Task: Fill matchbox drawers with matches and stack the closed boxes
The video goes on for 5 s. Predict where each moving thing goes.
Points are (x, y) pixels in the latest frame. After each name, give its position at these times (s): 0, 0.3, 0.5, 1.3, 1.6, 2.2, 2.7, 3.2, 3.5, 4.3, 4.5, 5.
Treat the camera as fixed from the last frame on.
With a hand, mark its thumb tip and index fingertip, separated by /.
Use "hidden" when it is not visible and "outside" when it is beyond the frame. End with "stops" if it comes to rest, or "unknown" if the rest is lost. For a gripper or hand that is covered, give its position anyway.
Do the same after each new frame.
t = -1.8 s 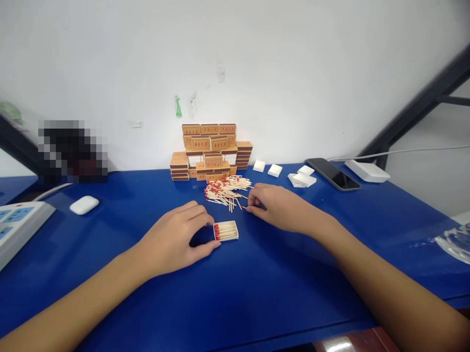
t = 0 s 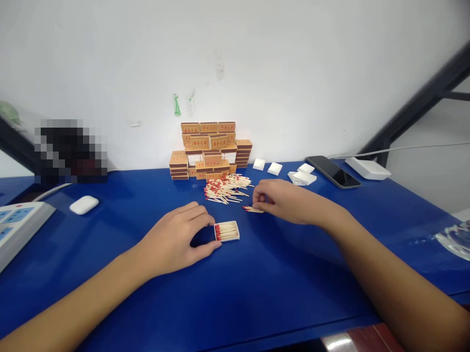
small bunch of red-tipped matches: (253, 209) (250, 209) (251, 210) (225, 228) (225, 229) hidden hidden hidden hidden hidden hidden hidden
red-tipped match: hidden hidden hidden hidden hidden (249, 210) (225, 229) hidden hidden hidden hidden hidden
right hand: (255, 203)/(259, 207) (251, 209)/(257, 211) (253, 208)/(257, 214) (229, 229)/(233, 234) (231, 227)/(233, 233) (255, 210)/(259, 213) (231, 226)/(235, 232) (231, 224)/(231, 228) (231, 225)/(230, 229) (239, 201)/(242, 198) (235, 202)/(238, 203) (248, 201)/(251, 207)

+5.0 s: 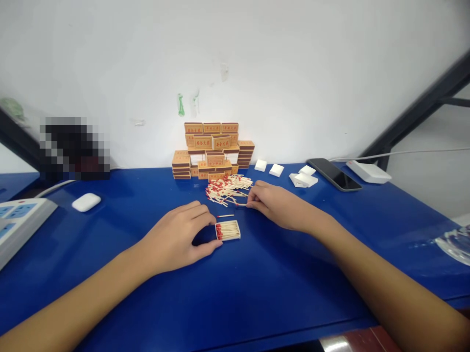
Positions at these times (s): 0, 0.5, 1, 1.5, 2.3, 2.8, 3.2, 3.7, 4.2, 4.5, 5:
few red-tipped matches: (242, 204) (232, 210) (235, 226) (241, 218) (228, 229) hidden hidden hidden hidden hidden hidden
right hand: (250, 201)/(253, 208) (248, 207)/(251, 212) (247, 222)/(252, 227) (250, 218)/(248, 221) (233, 231)/(234, 236) (231, 228)/(231, 232) (235, 221)/(235, 223) (232, 223)/(237, 226) (233, 228)/(232, 234) (237, 215)/(233, 219) (240, 213)/(243, 218)

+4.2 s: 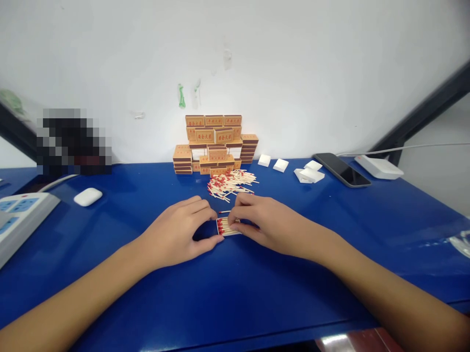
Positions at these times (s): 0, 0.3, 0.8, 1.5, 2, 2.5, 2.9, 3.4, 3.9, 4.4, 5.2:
white matchbox drawer full of matches: (228, 227) (230, 227) (229, 227) (228, 226) (228, 226) (227, 226) (225, 222) (223, 220) stops
orange matchbox sleeve: (249, 137) (249, 137) (249, 137) (249, 137) (249, 137) (249, 137) (249, 137) (249, 137) (247, 136) (226, 173) (217, 194)
red-tipped match: (225, 211) (227, 211) (233, 207) (229, 224) hidden hidden hidden hidden hidden hidden hidden
left hand: (221, 235)/(217, 225) (221, 236)/(217, 225) (221, 236)/(216, 225) (221, 235)/(216, 225) (220, 235)/(216, 225) (220, 234)/(215, 224) (216, 232)/(211, 221) (214, 230)/(211, 219) (210, 229)/(206, 218) (207, 210)/(202, 184) (206, 207)/(207, 188)
right hand: (235, 225)/(233, 230) (239, 211)/(235, 215) (243, 210)/(245, 214) (237, 226)/(237, 232) (232, 229)/(238, 234) (235, 227)/(236, 232) (236, 230)/(235, 218) (239, 213)/(241, 211) (248, 136)/(260, 139) (234, 167)/(247, 178) (222, 194)/(235, 210)

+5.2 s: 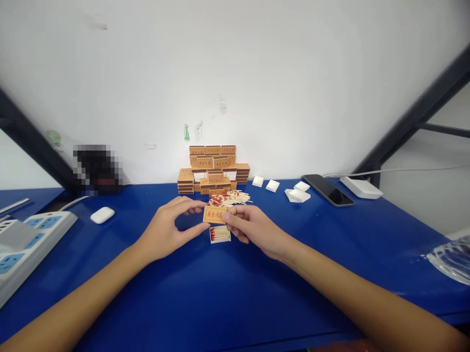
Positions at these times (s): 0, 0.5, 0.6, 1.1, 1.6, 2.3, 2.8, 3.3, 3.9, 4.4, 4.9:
white matchbox drawer full of matches: (220, 235) (220, 235) (221, 235) (227, 215) (227, 211) (227, 209) (226, 207) (225, 212) hidden hidden hidden
orange matchbox sleeve: (215, 214) (204, 209) (203, 210) (206, 214) (207, 212) (207, 211) (207, 209) (210, 212) (216, 219) (216, 219) (194, 194)
left hand: (207, 224)/(208, 208) (199, 218)/(195, 208) (199, 217)/(195, 208) (200, 223)/(198, 210) (202, 223)/(200, 210) (201, 216)/(198, 207) (202, 215)/(198, 206) (205, 219)/(200, 210) (210, 225)/(205, 216) (211, 226)/(206, 212) (192, 205)/(185, 196)
right hand: (219, 214)/(230, 227) (227, 252)/(226, 232) (228, 246)/(228, 231) (233, 224)/(230, 210) (232, 223)/(231, 208) (231, 217)/(230, 204) (229, 216)/(231, 202) (224, 224)/(226, 209) (223, 231)/(215, 203) (223, 230)/(216, 203) (225, 222)/(220, 198)

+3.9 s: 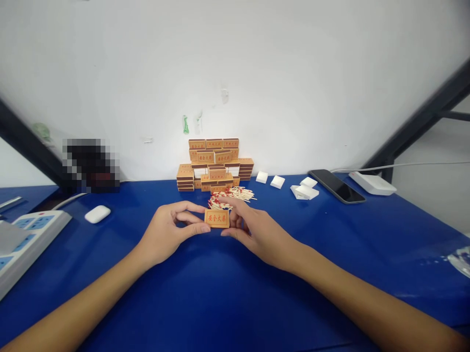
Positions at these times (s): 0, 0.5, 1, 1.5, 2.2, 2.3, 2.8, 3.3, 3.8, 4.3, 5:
orange matchbox sleeve: (217, 219) (218, 219) (194, 192) (180, 163) stops
white matchbox drawer: (262, 177) (262, 177) (262, 177) (262, 177) (262, 177) (262, 177) (259, 177) (258, 179) (222, 250) stops
left hand: (212, 226)/(205, 215) (212, 227)/(207, 211) (191, 204)/(184, 193) (182, 168)/(173, 164) (187, 189)/(179, 184) (202, 218)/(201, 209) (198, 221)/(196, 218) (198, 221)/(197, 217) (215, 255)/(217, 231) (216, 257)/(214, 243) (215, 257)/(211, 244)
right hand: (226, 232)/(216, 201) (226, 230)/(218, 201) (227, 222)/(222, 196) (235, 213)/(233, 205) (264, 181)/(262, 185) (275, 175)/(273, 178) (262, 181)/(262, 184) (263, 184)/(261, 186) (233, 244)/(228, 239) (231, 212)/(231, 214) (220, 216)/(225, 218)

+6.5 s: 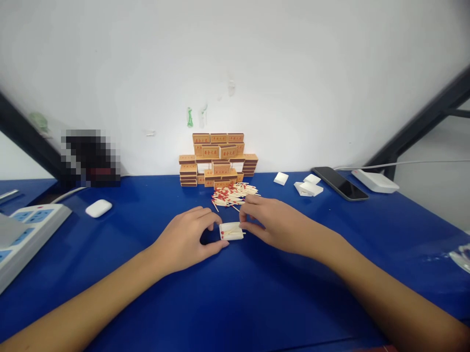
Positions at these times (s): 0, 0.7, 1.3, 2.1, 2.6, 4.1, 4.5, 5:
white matchbox drawer: (231, 231) (230, 231) (230, 230) (231, 232) (230, 231) (230, 229) (226, 216) (227, 234)
small bunch of red-tipped matches: (232, 232) (231, 235) (231, 236) (231, 236) (231, 236) (231, 236) (227, 220) (227, 238)
red-tipped match: hidden hidden hidden (236, 212) (230, 229) (228, 224) hidden hidden
left hand: (226, 242)/(221, 230) (226, 241)/(221, 230) (226, 241)/(221, 229) (225, 240)/(221, 228) (226, 240)/(221, 228) (225, 238)/(221, 227) (222, 226)/(217, 216) (222, 244)/(213, 236)
right hand: (243, 224)/(246, 226) (242, 232)/(244, 236) (240, 229)/(238, 234) (244, 213)/(246, 216) (238, 220)/(241, 225) (231, 218)/(235, 224) (229, 212)/(230, 215) (224, 212)/(219, 207)

